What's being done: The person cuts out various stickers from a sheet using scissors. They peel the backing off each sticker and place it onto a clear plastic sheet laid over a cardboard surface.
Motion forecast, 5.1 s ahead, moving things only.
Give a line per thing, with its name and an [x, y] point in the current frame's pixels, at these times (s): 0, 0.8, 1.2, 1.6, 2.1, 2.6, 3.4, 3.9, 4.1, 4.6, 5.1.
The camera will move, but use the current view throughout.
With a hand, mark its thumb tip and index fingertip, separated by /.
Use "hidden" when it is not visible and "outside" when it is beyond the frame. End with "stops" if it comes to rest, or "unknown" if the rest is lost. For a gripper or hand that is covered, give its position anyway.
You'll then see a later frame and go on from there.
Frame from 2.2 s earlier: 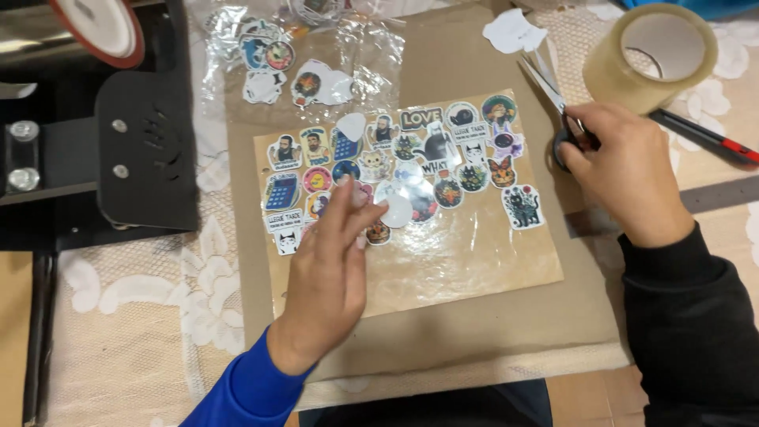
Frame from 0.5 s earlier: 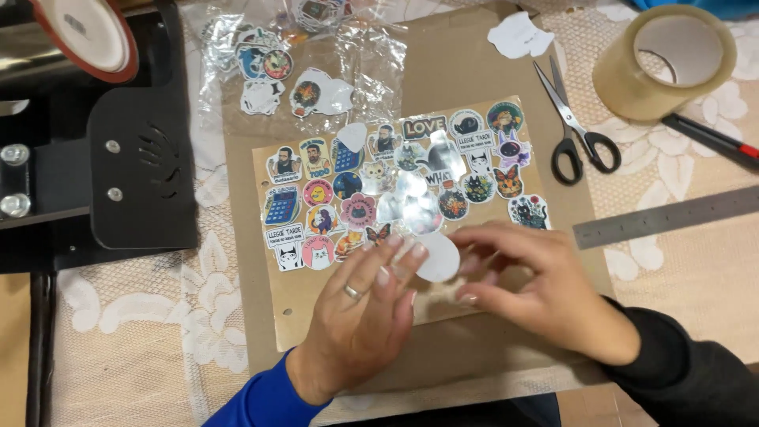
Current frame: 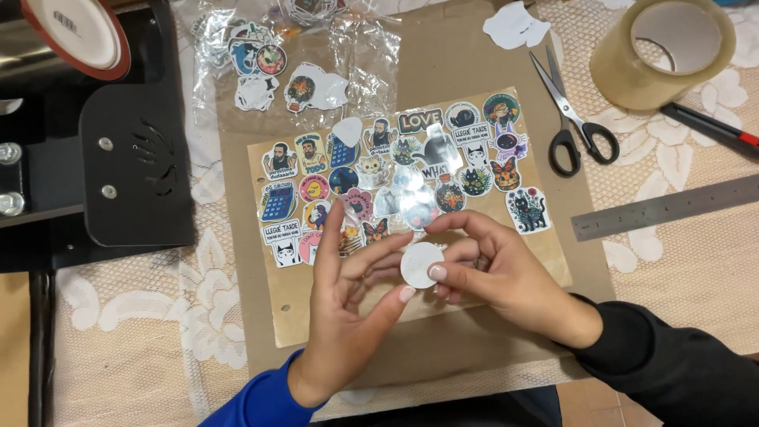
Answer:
round pink cat sticker: [422, 264] [412, 272] [412, 275] [407, 282] [411, 284] [405, 286] [416, 266] [523, 190] [529, 181] [493, 204] [492, 205]
left hand: [409, 293]/[335, 208] [402, 280]/[356, 202] [396, 279]/[354, 205] [394, 287]/[355, 214] [398, 290]/[358, 216] [401, 285]/[363, 216] [403, 276]/[355, 205] [413, 284]/[356, 207] [396, 270]/[353, 206] [401, 275]/[363, 211] [403, 272]/[367, 209]
right hand: [434, 272]/[428, 236] [429, 276]/[416, 270] [446, 279]/[435, 276] [416, 317]/[421, 291] [422, 296]/[416, 286] [421, 301]/[416, 294] [437, 259]/[435, 261] [537, 190]/[535, 183] [539, 165]/[533, 168] [499, 187]/[493, 192] [495, 189]/[502, 200]

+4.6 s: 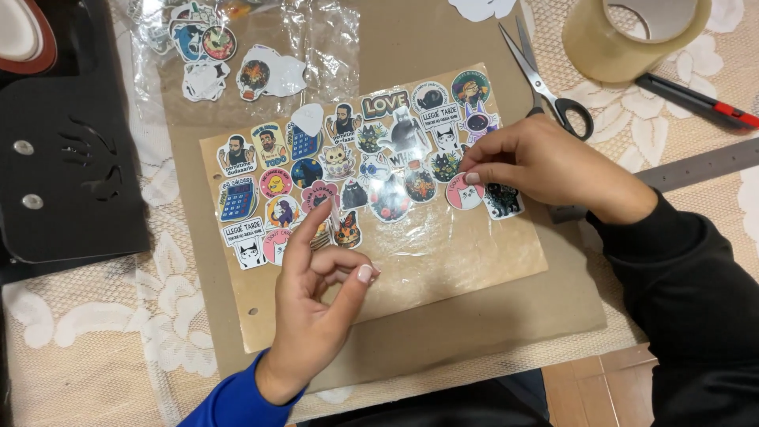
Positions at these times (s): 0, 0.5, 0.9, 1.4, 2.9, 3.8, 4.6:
small black cat sticker: [307, 119] [307, 119] [307, 119] [307, 119] [340, 173] [406, 246] [406, 246]
left hand: [368, 272]/[325, 206] [369, 269]/[329, 205] [370, 270]/[330, 205] [369, 269]/[346, 214] [310, 243]/[303, 210] [358, 271]/[355, 229] [391, 294]/[376, 225]
right hand: [470, 172]/[465, 177] [466, 174]/[474, 185] [464, 177]/[473, 181] [471, 181]/[486, 176] [356, 170]/[374, 177] [561, 110]/[570, 78] [420, 276]/[408, 263]

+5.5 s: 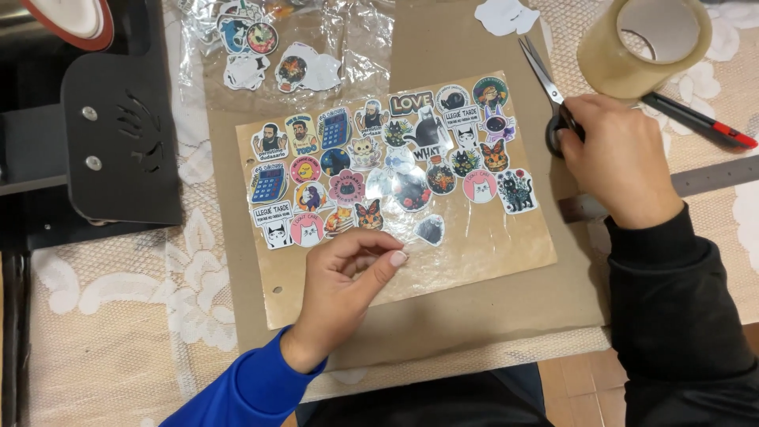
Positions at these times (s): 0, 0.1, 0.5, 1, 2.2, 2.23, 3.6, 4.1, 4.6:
black-handled scissors: [557, 101] [562, 102] [502, 280] [429, 276] [443, 297] [443, 297] [562, 105] stops
small black cat sticker: [429, 230] [429, 230] [429, 230] [429, 230] [429, 230] [429, 230] [430, 226] [428, 251] [435, 269]
left hand: [401, 257]/[399, 247] [406, 260]/[404, 250] [387, 254]/[391, 245] [390, 258]/[392, 250] [390, 266]/[385, 201] [390, 266]/[385, 201] [366, 237]/[358, 202] [370, 258]/[350, 219] [399, 299]/[384, 278]
right hand: [576, 134]/[584, 136] [577, 134]/[596, 134] [462, 320]/[481, 270] [408, 324]/[431, 290] [482, 336]/[460, 330] [483, 335]/[460, 328] [441, 244]/[443, 213] [453, 266]/[452, 256] [469, 280]/[457, 280]

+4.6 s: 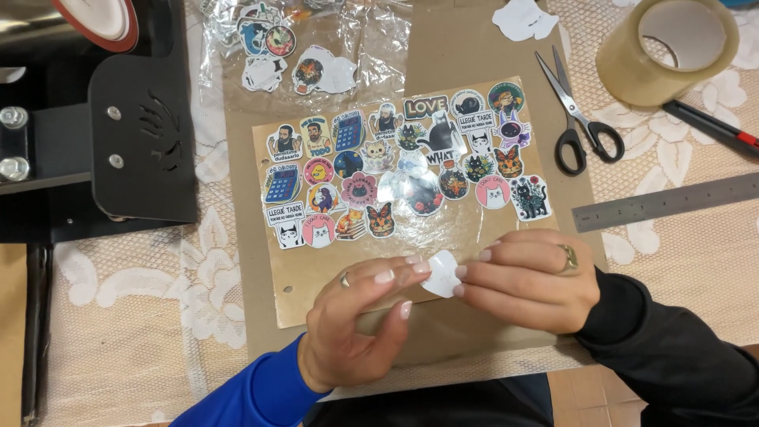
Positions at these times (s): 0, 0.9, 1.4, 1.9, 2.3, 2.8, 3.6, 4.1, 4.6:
small black cat sticker: [441, 274] [446, 287] [442, 288] [441, 291] [539, 203] [443, 215] [402, 214] [404, 213] [398, 217]
left hand: [404, 302]/[390, 281] [421, 304]/[413, 294] [418, 304]/[414, 287] [415, 299]/[407, 288] [392, 288]/[315, 234] [366, 237]/[317, 160] [393, 265]/[388, 196] [405, 269]/[393, 200] [421, 278]/[407, 198]
right hand: [475, 286]/[464, 286] [491, 286]/[465, 287] [457, 301]/[455, 290] [453, 302]/[450, 289] [542, 194]/[559, 201] [449, 209]/[445, 177] [406, 207]/[403, 177] [486, 112]/[513, 91] [525, 121]/[538, 104]

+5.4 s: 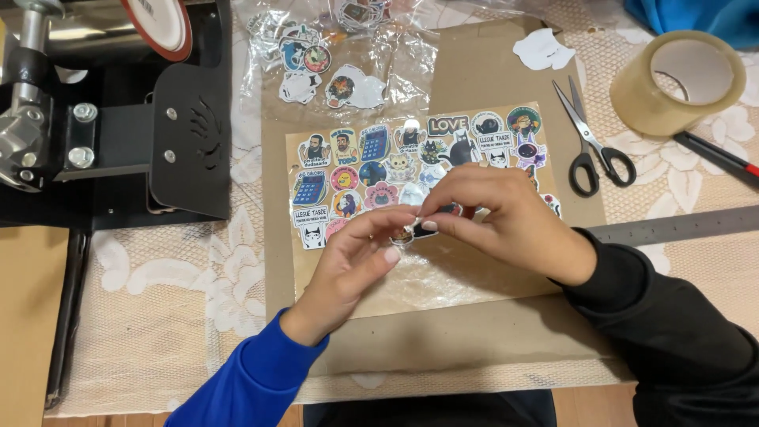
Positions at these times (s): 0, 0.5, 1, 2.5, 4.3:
clear plastic bag: [339, 69] [339, 69] [332, 64] [376, 51] outside
pile of assorted stickers: [323, 74] [323, 74] [323, 74] [365, 64] [381, 101]
left hand: [398, 251]/[409, 220] [365, 214]/[375, 197] [360, 220]/[370, 203] [308, 55]/[265, 11] unknown
right hand: [427, 222]/[424, 218] [386, 145]/[369, 129] [384, 94]/[424, 57] [447, 44]/[445, 39] outside

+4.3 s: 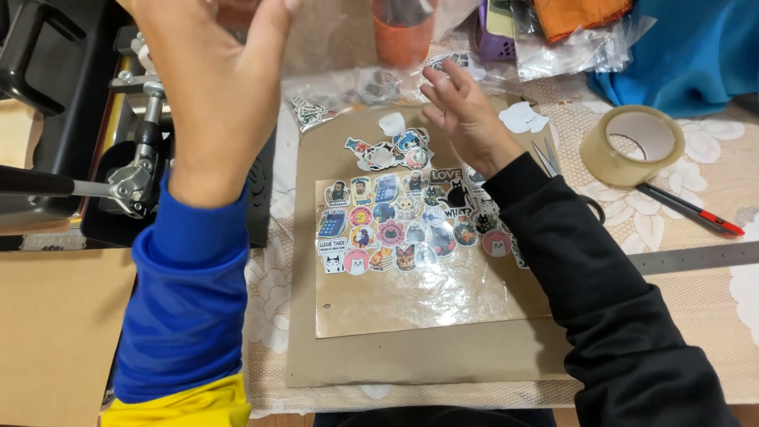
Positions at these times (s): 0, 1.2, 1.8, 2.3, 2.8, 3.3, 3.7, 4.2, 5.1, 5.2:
clear plastic bag: [350, 53] [441, 182] hidden hidden hidden [726, 160] stops
red and blue sticker: [356, 146] [356, 146] [356, 146] [356, 146] [341, 133] [409, 114] [464, 187] [548, 199] [536, 212] [537, 213]
white-backed sticker: hidden hidden hidden hidden hidden [389, 117] [442, 193] [396, 209] [361, 214] [361, 215]
right hand: [437, 85]/[445, 61] [554, 161]/[551, 159] unknown

